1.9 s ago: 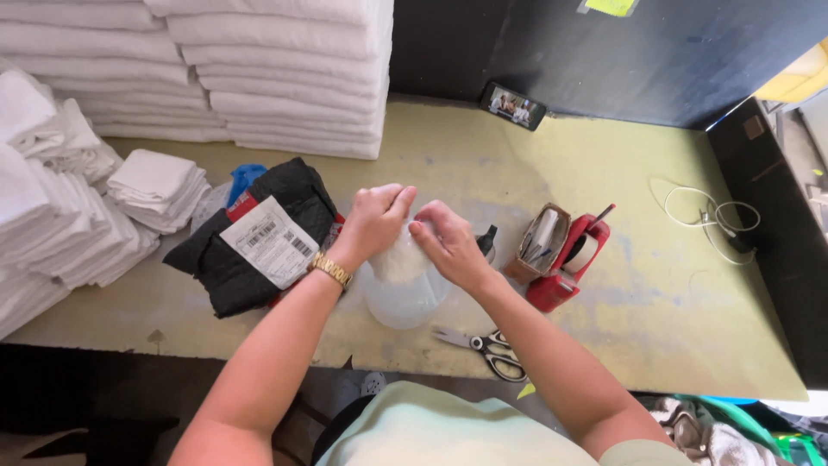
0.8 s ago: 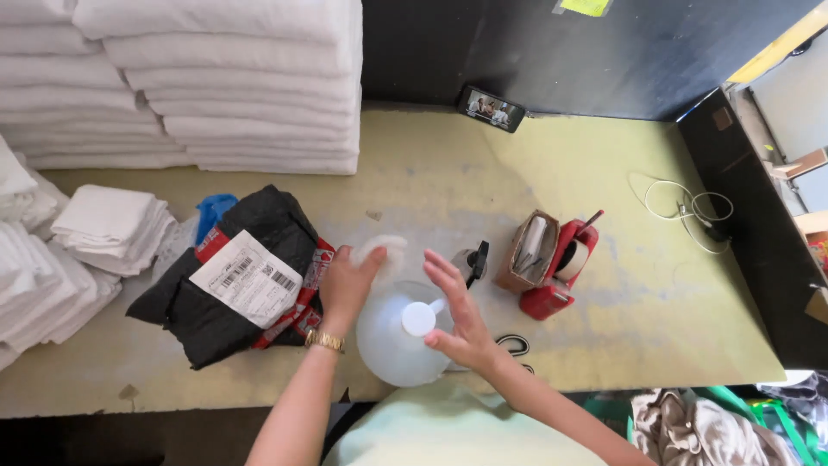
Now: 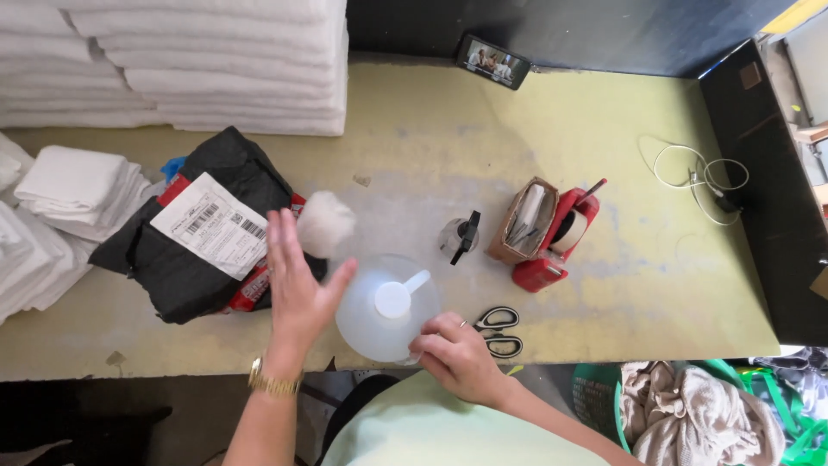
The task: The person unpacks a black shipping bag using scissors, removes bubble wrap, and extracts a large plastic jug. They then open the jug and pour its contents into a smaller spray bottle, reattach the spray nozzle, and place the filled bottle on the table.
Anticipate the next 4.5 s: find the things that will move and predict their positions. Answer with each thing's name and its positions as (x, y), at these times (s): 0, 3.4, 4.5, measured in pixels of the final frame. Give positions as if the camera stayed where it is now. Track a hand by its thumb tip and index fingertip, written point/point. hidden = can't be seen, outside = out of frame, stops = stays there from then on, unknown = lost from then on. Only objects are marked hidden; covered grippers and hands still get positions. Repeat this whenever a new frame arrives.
clear bubble wrap: (326, 223) outside outside
black shipping bag: (207, 228) (258, 388) outside
left hand: (357, 266)/(294, 213) (227, 391)/(219, 366) outside
right hand: (420, 348)/(415, 346) outside/(786, 465) outside

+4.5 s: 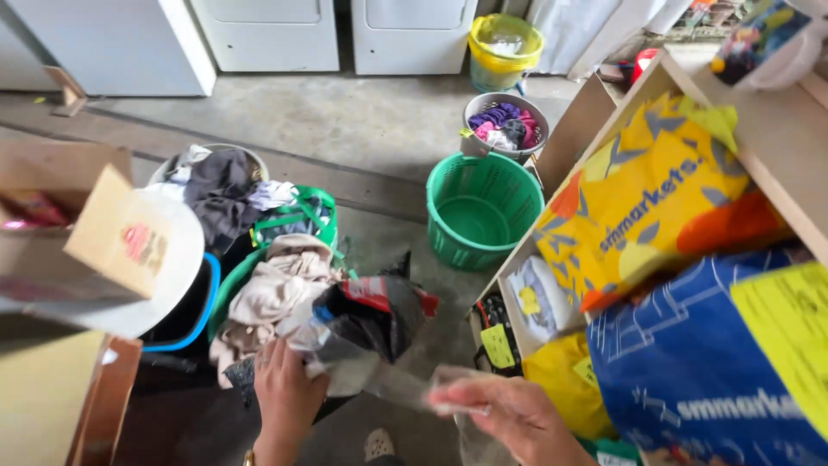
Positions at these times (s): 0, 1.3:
clear bubble wrap: (339, 366) outside
black shipping bag: (369, 317) outside
left hand: (324, 360)/(306, 342) outside
right hand: (479, 408)/(449, 397) outside

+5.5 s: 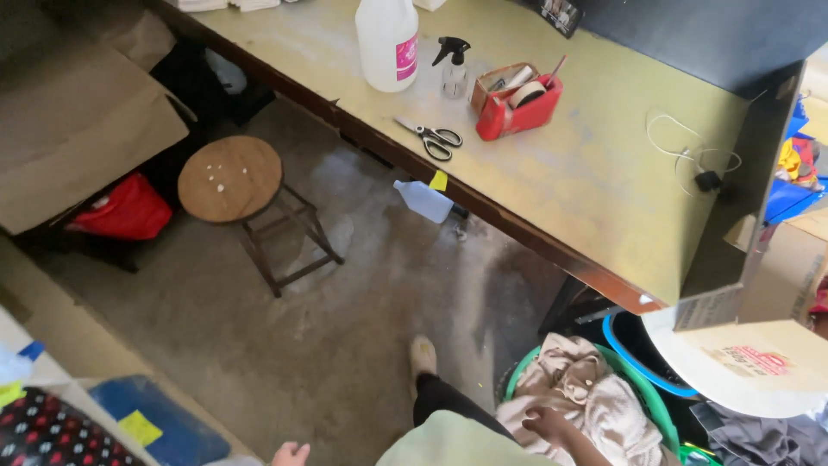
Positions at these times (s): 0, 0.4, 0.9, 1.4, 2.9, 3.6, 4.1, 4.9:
large plastic jug: (387, 41) (387, 41) (387, 41) (387, 41) (351, 40) (350, 50) (340, 24) outside
small clear spray bottle: (454, 79) (454, 79) (454, 79) (449, 85) (416, 71) stops
left hand: (315, 437)/(299, 438) (338, 315)/(329, 318) (416, 36)/(410, 39) (445, 58)/(449, 60) outside outside outside outside
right hand: (522, 421)/(524, 412) (468, 253)/(469, 246) (415, 141)/(422, 138) (434, 87)/(445, 89) (347, 9)/(352, 4) (359, 15)/(362, 18) outside outside

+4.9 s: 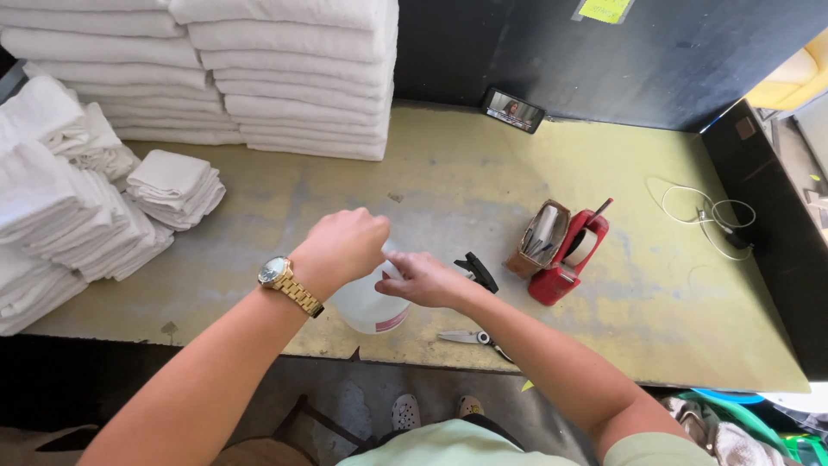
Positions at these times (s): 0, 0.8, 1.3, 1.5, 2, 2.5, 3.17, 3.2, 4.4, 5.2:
large plastic jug: (370, 300) (370, 282) (370, 282) (370, 282) (370, 282) (370, 282) (389, 290) (389, 290) (378, 279) (378, 279)
white screw cap: hidden (355, 346) (371, 349) (374, 358) (395, 353) (312, 328) (301, 324) stops
white inner plug: hidden hidden (372, 242) (372, 242) (372, 242) (366, 243) (369, 243) (369, 245) (593, 347) (595, 344)
thin white liner disc: hidden hidden (387, 324) (429, 335) hidden hidden hidden hidden hidden hidden
small clear spray bottle: (472, 292) (472, 292) (472, 292) (472, 292) (472, 292) (472, 292) (472, 292) (472, 292) (481, 287) (565, 305)
black spray nozzle: (479, 271) (479, 271) (479, 271) (479, 271) (479, 271) (479, 271) (479, 271) (479, 271) (483, 267) (552, 265)
left hand: (374, 253)/(367, 245) (348, 329)/(374, 340) (362, 330)/(387, 337) (364, 341)/(391, 343) (386, 329)/(408, 332) (307, 323)/(306, 319) (398, 254)/(362, 232) (395, 251)/(363, 233) (498, 283)/(484, 272) (598, 311)/(560, 265)
right hand: (376, 288)/(388, 283) (353, 255)/(363, 232) (396, 321)/(397, 320) (437, 330)/(434, 329) (392, 363)/(401, 356) (371, 232)/(368, 232) (375, 239)/(368, 235) (376, 239)/(368, 235) (595, 336)/(609, 327) (539, 321)/(547, 280)

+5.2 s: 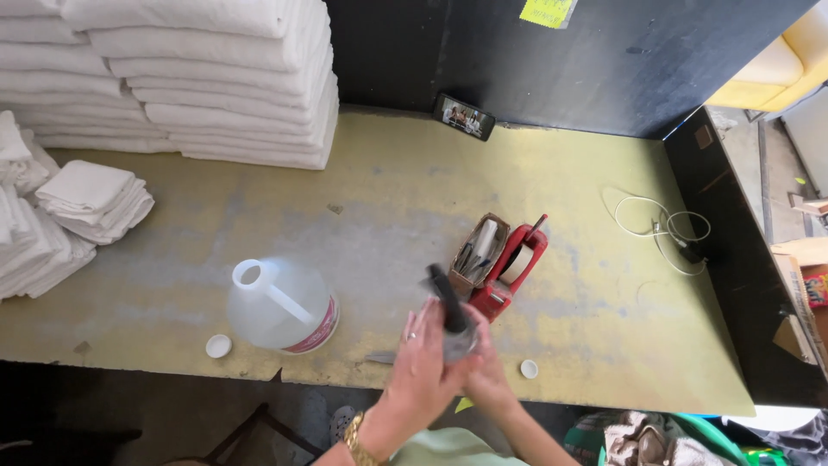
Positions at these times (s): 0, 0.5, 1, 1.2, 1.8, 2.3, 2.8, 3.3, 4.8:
large plastic jug: (283, 307) (283, 307) (283, 307) (283, 307) (283, 307) (283, 307) (276, 302) (291, 296) (345, 324)
small clear spray bottle: (457, 340) (438, 428) (450, 353) (441, 361) (472, 371) (327, 376) (142, 354) (154, 260) (232, 260)
black spray nozzle: (445, 296) (437, 421) (454, 309) (437, 287) (407, 305) (393, 312) (393, 312) hidden hidden
left hand: (482, 351)/(449, 298) (412, 416)/(462, 340) (448, 344)/(440, 321) (443, 333)/(434, 303) (417, 332)/(405, 306) (303, 380)/(349, 346) (117, 372)/(182, 336) (129, 268)/(201, 250) (205, 269)/(271, 246)
right hand: (433, 356)/(451, 309) outside/(402, 401) (426, 372)/(460, 316) (422, 388)/(451, 321) (456, 394)/(478, 344) (332, 425)/(324, 333) (288, 308)/(284, 274) (280, 276)/(269, 248) (298, 293)/(274, 254)

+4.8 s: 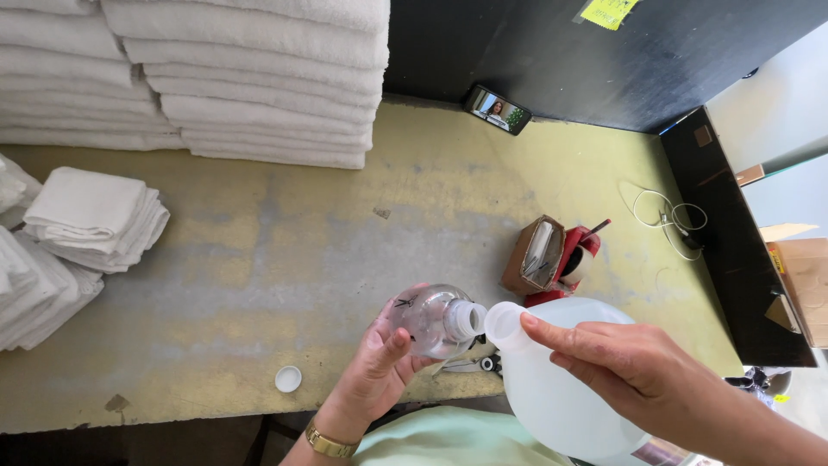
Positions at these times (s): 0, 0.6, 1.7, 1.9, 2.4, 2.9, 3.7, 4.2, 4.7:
right hand: (564, 366)/(524, 323) (563, 370)/(521, 324) (560, 368)/(516, 324) (559, 369)/(514, 326) (559, 371)/(516, 325) (556, 371)/(514, 324) (556, 373)/(512, 329) stops

